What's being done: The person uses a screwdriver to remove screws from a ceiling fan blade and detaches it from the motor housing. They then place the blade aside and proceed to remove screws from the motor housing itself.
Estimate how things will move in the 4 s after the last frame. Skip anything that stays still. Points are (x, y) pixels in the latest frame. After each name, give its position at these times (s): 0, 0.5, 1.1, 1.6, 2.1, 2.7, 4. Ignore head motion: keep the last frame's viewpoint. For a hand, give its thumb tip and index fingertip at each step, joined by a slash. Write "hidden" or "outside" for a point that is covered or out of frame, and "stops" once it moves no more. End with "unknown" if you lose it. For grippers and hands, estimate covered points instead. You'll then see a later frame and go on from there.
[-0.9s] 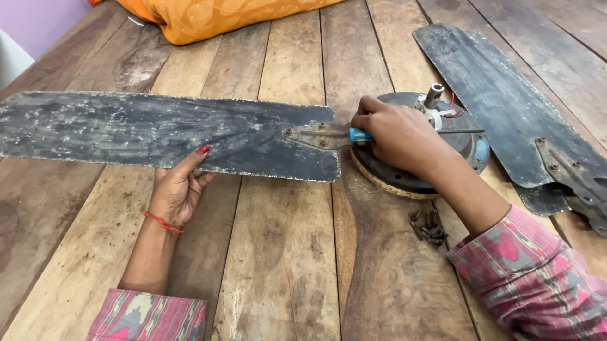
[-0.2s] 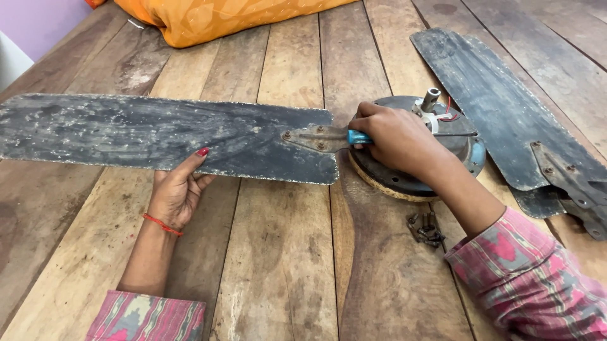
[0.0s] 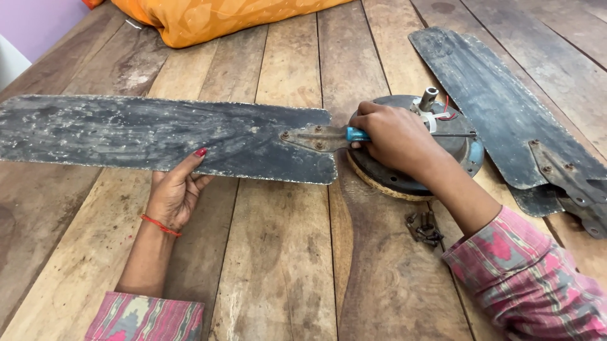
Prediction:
worn dark fan blade: (169, 137) (170, 139) (169, 139) (165, 139) (164, 141) (178, 142) (192, 144)
blue-handled screwdriver: (357, 134) (357, 135) (349, 139) (349, 142) (352, 136) (442, 203) (457, 232)
right hand: (361, 139)/(353, 129) (365, 141)/(359, 129) (363, 144)/(369, 137) (369, 139)/(370, 137) (359, 138)/(364, 134) (419, 209)/(423, 196) (447, 244)/(445, 230)

